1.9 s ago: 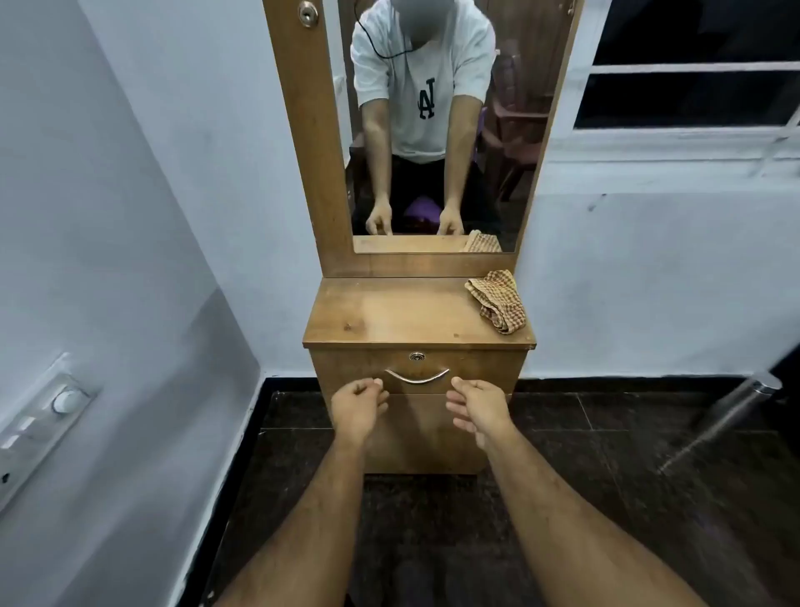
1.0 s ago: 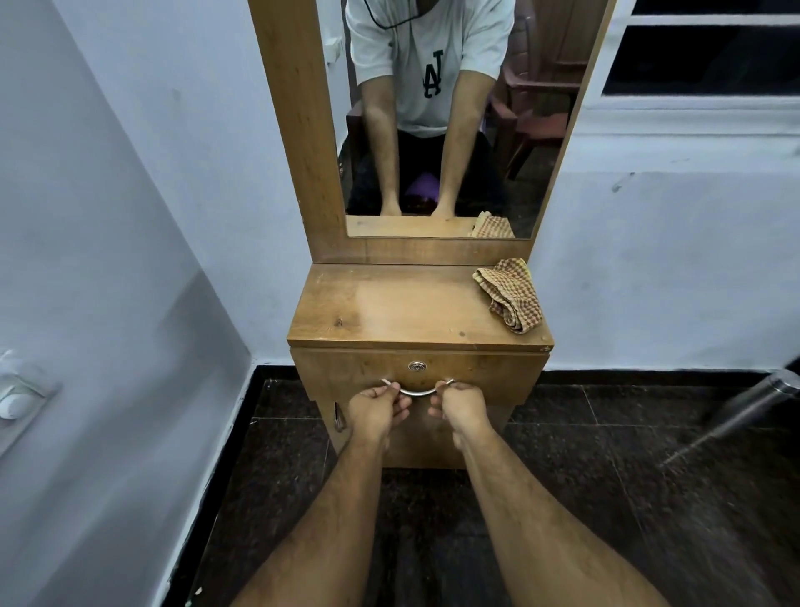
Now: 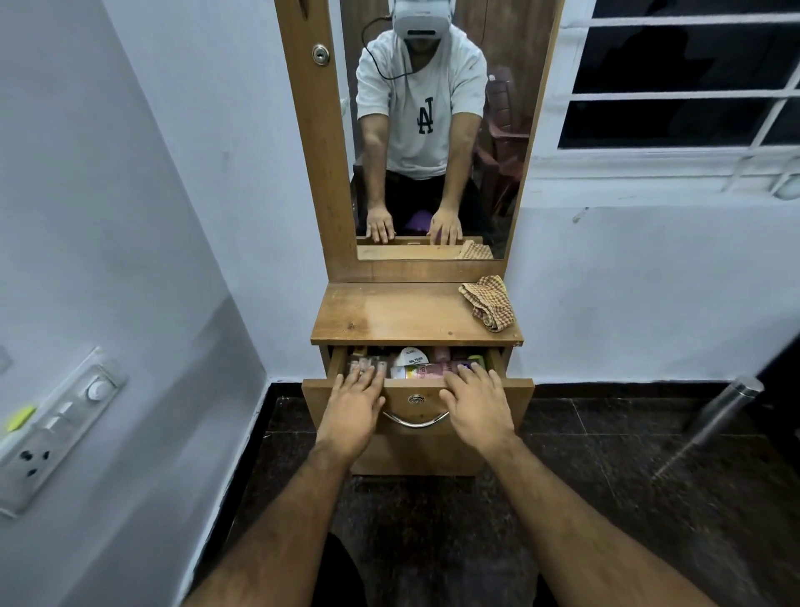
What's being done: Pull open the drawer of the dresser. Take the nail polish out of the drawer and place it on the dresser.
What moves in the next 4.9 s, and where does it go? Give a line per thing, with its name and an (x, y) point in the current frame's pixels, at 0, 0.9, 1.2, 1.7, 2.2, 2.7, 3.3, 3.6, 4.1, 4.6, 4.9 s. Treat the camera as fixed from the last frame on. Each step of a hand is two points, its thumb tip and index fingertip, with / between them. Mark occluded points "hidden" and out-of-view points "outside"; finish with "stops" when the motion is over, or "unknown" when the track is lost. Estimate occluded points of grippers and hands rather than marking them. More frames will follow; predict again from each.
wooden drawer with metal handle: (418, 388) (416, 413) (416, 417) (415, 420) (417, 429) (428, 443) stops
beige nail polish with black cap: hidden hidden hidden hidden hidden hidden hidden hidden hidden (376, 387) (394, 370)
left hand: (382, 388)/(380, 358) (361, 438)/(375, 406) (358, 449)/(374, 417) (361, 462)/(375, 432) (374, 460)/(372, 446) (350, 408)/(352, 390) (383, 398)/(389, 380) (378, 380)/(379, 372) (329, 364)/(324, 358) stops
right hand: (444, 385)/(445, 368) (449, 448)/(450, 406) (451, 461)/(452, 416) (451, 477)/(453, 432) (444, 455)/(450, 437) (416, 408)/(423, 393) (420, 388)/(410, 380) (418, 385)/(409, 379) (381, 399)/(381, 395) (373, 394)/(383, 397) (382, 381)/(394, 381)

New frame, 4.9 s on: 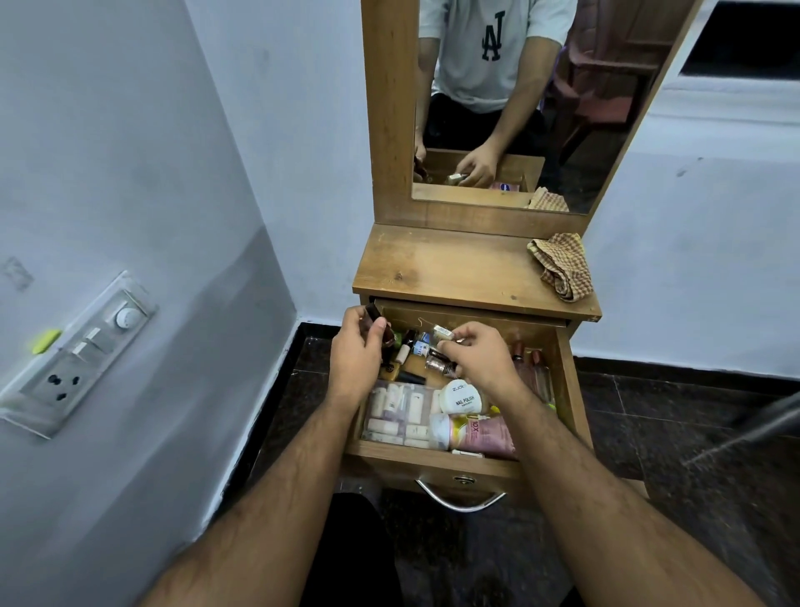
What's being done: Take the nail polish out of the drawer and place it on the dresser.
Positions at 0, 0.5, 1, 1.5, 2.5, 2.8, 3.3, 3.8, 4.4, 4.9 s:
dark red nail polish with black cap: (380, 324) (404, 264) (410, 252) (397, 238) (390, 218) stops
beige nail polish with black cap: (446, 334) (458, 262) (449, 254) (431, 240) (408, 217) stops
yellow nail polish with black cap: (399, 374) (399, 374) (399, 374) (399, 374) (399, 374) (399, 374) (399, 374) (399, 374) (405, 373) (447, 345)
left hand: (378, 318)/(375, 311) (407, 265)/(406, 256) (411, 254)/(410, 242) (397, 246)/(395, 233) (387, 226)/(381, 218) (380, 224)/(375, 213) (407, 306)/(408, 295) (382, 355)/(391, 353) (376, 349)/(390, 339) (388, 351)/(396, 352)
right hand: (432, 344)/(444, 345) (455, 268)/(465, 268) (445, 263)/(452, 255) (431, 249)/(431, 240) (409, 226)/(414, 213) (418, 226)/(426, 205) (449, 300)/(449, 295) (438, 363)/(430, 370) (415, 378)/(411, 372) (447, 341)/(451, 345)

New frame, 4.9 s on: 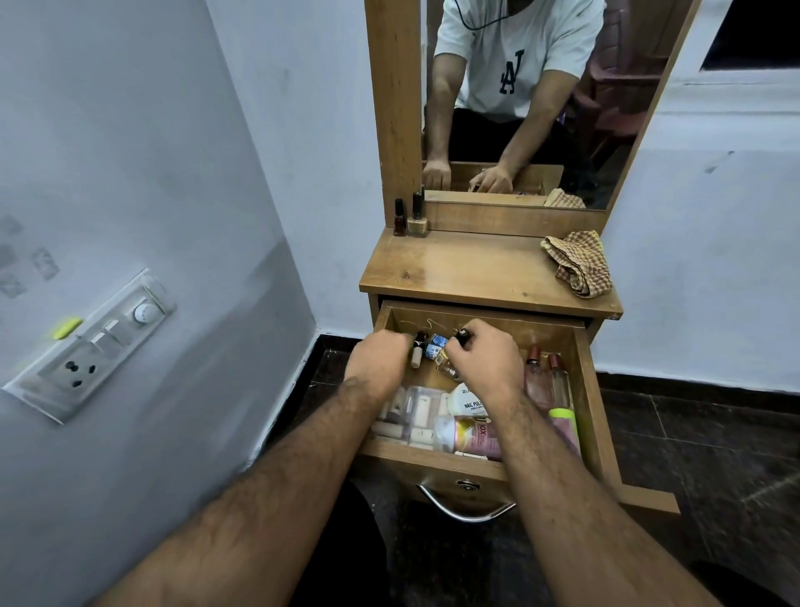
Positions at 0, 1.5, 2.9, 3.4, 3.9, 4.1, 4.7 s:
dark nail polish with white cap: (418, 350) (422, 346) (396, 229) (399, 223) stops
yellow nail polish with black cap: (455, 343) (470, 331) (421, 234) (416, 225) stops
left hand: (393, 348)/(402, 350) (421, 356)/(418, 342) (395, 235)/(392, 225) (394, 230)/(391, 222) (394, 229)/(388, 217) (389, 232)/(387, 226) (391, 348)/(399, 348)
right hand: (454, 338)/(459, 343) (469, 316)/(478, 328) (422, 240)/(426, 230) (416, 231)/(422, 223) (418, 230)/(423, 219) (425, 234)/(430, 231) (473, 327)/(473, 335)

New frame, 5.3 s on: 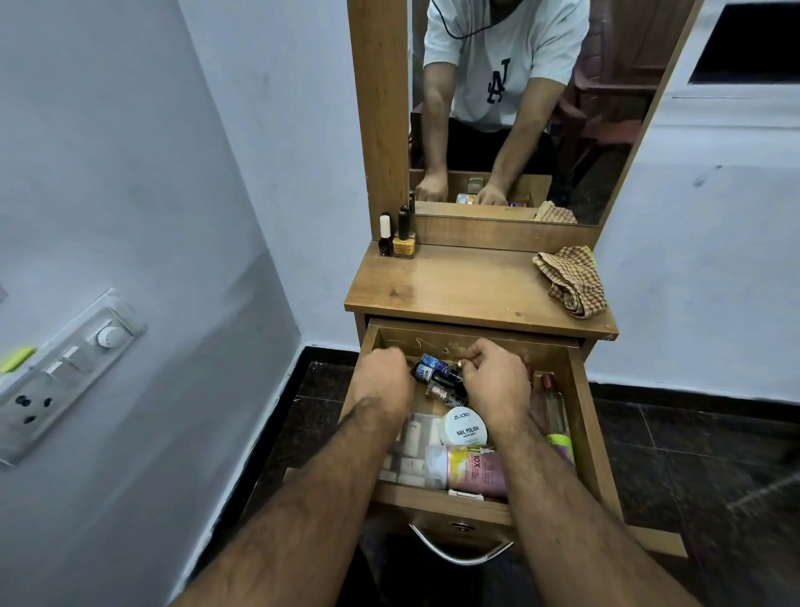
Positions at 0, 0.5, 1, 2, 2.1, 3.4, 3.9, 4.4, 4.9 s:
green nail polish with black cap: hidden hidden hidden (414, 386) (414, 387) (383, 255) (381, 247) stops
light blue nail polish with black cap: (429, 374) (429, 374) (429, 374) (444, 381) (444, 382) (413, 263) (405, 252) stops
left hand: (396, 370)/(395, 368) (391, 378)/(400, 370) (401, 380)/(411, 367) (415, 391)/(410, 362) (403, 383)/(409, 361) (378, 263)/(373, 247) (375, 257)/(370, 241) (379, 253)/(373, 240) (371, 244)/(367, 234)
right hand: (467, 360)/(465, 357) (452, 365)/(453, 363) (454, 385)/(448, 386) (443, 376)/(445, 364) (442, 376)/(445, 363) (410, 262)/(415, 248) (409, 250)/(414, 235) (410, 247)/(414, 237) (426, 251)/(425, 247)

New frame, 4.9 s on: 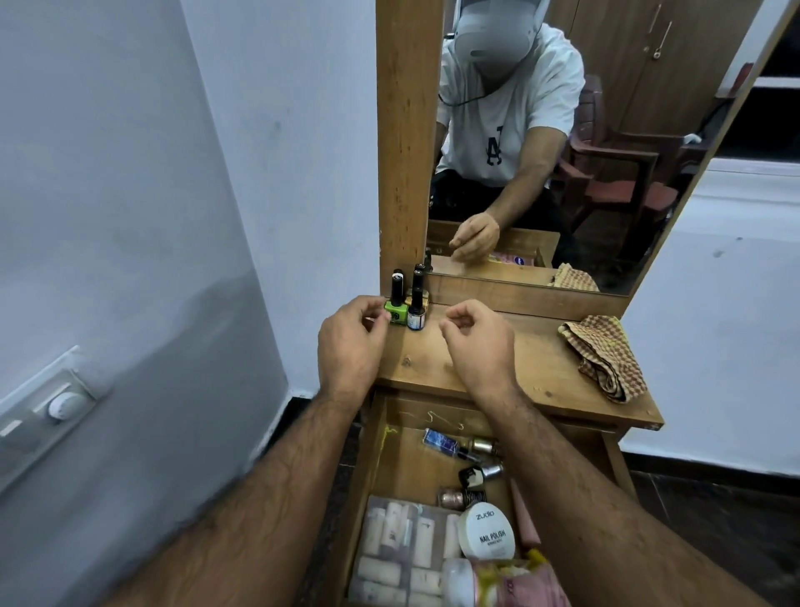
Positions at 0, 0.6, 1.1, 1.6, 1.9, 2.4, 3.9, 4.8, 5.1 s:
blue nail polish with silver cap: (446, 444) (452, 450) (435, 450) (434, 441) (432, 434) (439, 363) (447, 286) stops
grey nail polish with pale band: (480, 474) (480, 474) (481, 474) (477, 472) (485, 449) (504, 371) (461, 289) stops
left hand: (384, 307)/(379, 295) (431, 456)/(461, 433) (420, 450)/(430, 443) (434, 465)/(436, 444) (442, 456)/(436, 438) (452, 377)/(446, 356) (448, 309)/(459, 308) (472, 376)/(473, 362) (452, 482)/(461, 476)
right hand: (445, 317)/(444, 313) (526, 462)/(501, 447) (515, 465)/(498, 438) (512, 486)/(480, 456) (491, 464)/(490, 444) (496, 386)/(507, 370) (457, 303)/(464, 306) (507, 348)/(507, 350) (512, 460)/(495, 448)

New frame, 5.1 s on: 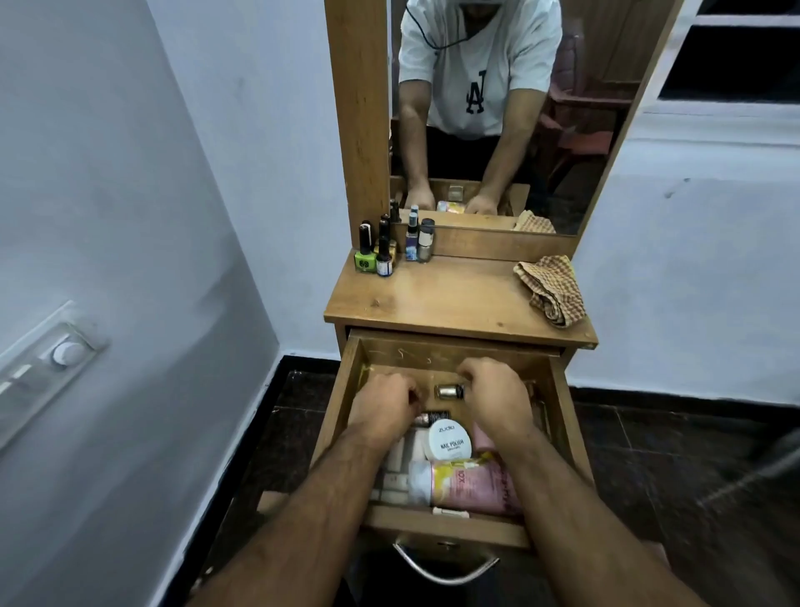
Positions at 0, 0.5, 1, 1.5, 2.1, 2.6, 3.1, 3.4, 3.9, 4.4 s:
glitter nail polish with rose-silver cap: (431, 418) (429, 416) (414, 400) (426, 384) (420, 354) (415, 279) (438, 251) (441, 244) stops
dark glitter nail polish with gold cap: (451, 392) (451, 389) (461, 375) (461, 361) (477, 338) (476, 275) (459, 249) (457, 246) stops
left hand: (418, 403)/(426, 398) (423, 421)/(424, 413) (413, 412)/(421, 396) (433, 390)/(429, 383) (410, 347)/(420, 351) (433, 286)/(420, 268) (442, 257)/(436, 239) (443, 250)/(434, 235) (433, 248)/(433, 242) (434, 251)/(431, 244)
right hand: (470, 382)/(456, 374) (463, 391)/(457, 388) (459, 380)/(460, 364) (455, 374)/(461, 363) (472, 348)/(471, 340) (465, 288)/(477, 278) (453, 260)/(464, 255) (451, 259)/(461, 254) stops

